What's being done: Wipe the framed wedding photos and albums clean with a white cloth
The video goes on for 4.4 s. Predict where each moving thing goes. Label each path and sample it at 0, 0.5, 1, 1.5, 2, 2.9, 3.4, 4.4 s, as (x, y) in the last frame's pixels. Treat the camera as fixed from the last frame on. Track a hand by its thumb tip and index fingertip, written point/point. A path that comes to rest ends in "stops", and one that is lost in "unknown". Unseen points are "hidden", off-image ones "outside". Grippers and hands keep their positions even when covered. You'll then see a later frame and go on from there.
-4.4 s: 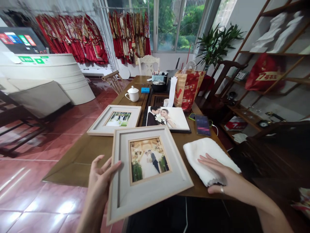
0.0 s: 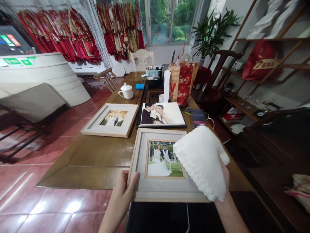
white cloth: (202, 161) (206, 161) (202, 158) (199, 155) (197, 156) (205, 137) (211, 124) (179, 187)
left hand: (137, 173)/(134, 178) (138, 167)/(134, 159) (142, 165)/(145, 151) (142, 165)/(149, 153) (143, 163)/(148, 151) stops
right hand: (218, 154)/(197, 147) (222, 158)/(204, 149) (218, 153)/(200, 148) (213, 149)/(197, 147) (208, 149)/(197, 147) unknown

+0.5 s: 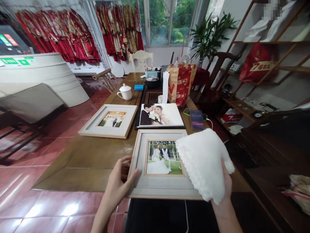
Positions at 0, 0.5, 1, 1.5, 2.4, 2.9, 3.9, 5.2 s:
white cloth: (204, 162) (201, 159) (198, 156) (196, 157) (204, 138) (210, 125) (177, 188) (184, 130)
left hand: (137, 168)/(132, 161) (141, 167)/(144, 152) (141, 167)/(148, 154) (141, 165)/(147, 153) (141, 164)/(148, 152) stops
right hand: (221, 158)/(203, 150) (217, 154)/(199, 149) (212, 150)/(196, 148) (207, 150)/(196, 148) unknown

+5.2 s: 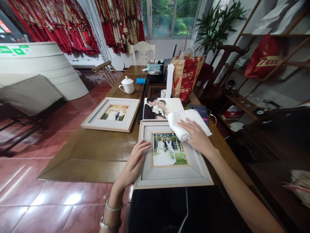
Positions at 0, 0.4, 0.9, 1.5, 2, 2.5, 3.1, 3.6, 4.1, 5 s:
white cloth: (189, 125) (181, 170) (178, 154) (200, 166) (158, 132) (192, 131) (165, 129) (191, 126) (159, 126) (189, 161)
left hand: (145, 155)/(153, 148) (144, 155)/(150, 143) (143, 154)/(148, 142) (146, 158)/(155, 149) (147, 158)/(157, 157) (146, 157)/(156, 157) (146, 157)/(158, 153) (145, 156)/(154, 145) (145, 157)/(154, 146) (146, 155)/(152, 142)
right hand: (188, 137)/(177, 124) (198, 185)/(170, 173) (183, 174)/(161, 154) (211, 187)/(178, 170) (163, 145)/(145, 136) (194, 144)/(174, 137) (170, 144)/(151, 135) (187, 134)/(173, 126) (166, 138)/(146, 134) (197, 176)/(177, 167)

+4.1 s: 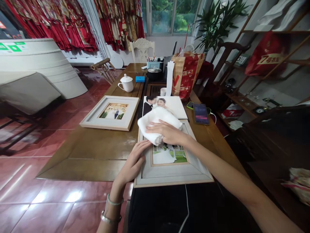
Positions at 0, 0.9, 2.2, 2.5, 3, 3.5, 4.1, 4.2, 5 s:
white cloth: (159, 124) (189, 160) (181, 145) (193, 173) (166, 165) (202, 152) (184, 168) (192, 173) (191, 152)
right hand: (166, 136)/(145, 132) (196, 174)/(176, 165) (185, 163)/(162, 149) (211, 190)/(176, 178) (178, 187)/(148, 169) (211, 171)/(180, 156) (199, 185)/(170, 176) (207, 190)/(178, 181) (201, 168)/(178, 158)

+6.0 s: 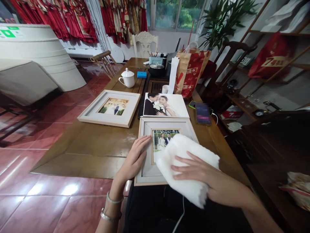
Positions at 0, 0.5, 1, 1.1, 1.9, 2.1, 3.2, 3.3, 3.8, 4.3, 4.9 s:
white cloth: (187, 168) (186, 136) (190, 168) (199, 151) (175, 130) (200, 127) (189, 130) (176, 130) (190, 143) (193, 125) (198, 139)
left hand: (146, 150)/(154, 139) (146, 150)/(154, 140) (148, 152)/(155, 141) (148, 152)/(156, 142) (147, 152)/(157, 146) (147, 152)/(157, 146) (146, 152)/(155, 145) (146, 152)/(156, 147) (147, 151)/(157, 149) stops
right hand: (201, 183)/(174, 176) (187, 154)/(166, 139) (207, 186)/(172, 178) (207, 169)/(178, 158) (185, 143)/(161, 137) (202, 139)/(180, 130) (193, 146)/(170, 134) (182, 142)/(159, 132) (200, 157)/(171, 152) (190, 140)/(173, 127) (206, 155)/(184, 143)

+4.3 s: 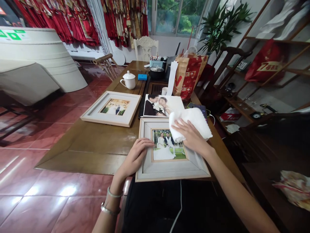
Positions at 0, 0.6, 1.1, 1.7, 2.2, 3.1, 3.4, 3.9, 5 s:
white cloth: (190, 125) (194, 138) (184, 148) (189, 122) (183, 159) (176, 140) (185, 166) (165, 165) (163, 127)
left hand: (147, 149)/(156, 148) (147, 148)/(157, 148) (148, 148)/(156, 147) (147, 149)/(157, 147) (147, 148)/(156, 147) (146, 148)/(152, 138) (145, 147)/(152, 137) (141, 146)/(146, 132) (146, 151)/(152, 141)
right hand: (188, 139)/(171, 127) (202, 153)/(182, 142) (193, 167)/(166, 154) (192, 134)/(178, 121) (199, 177)/(168, 168) (182, 158)/(158, 147) (203, 182)/(169, 171) (176, 186)/(145, 176) (170, 143)/(148, 137)

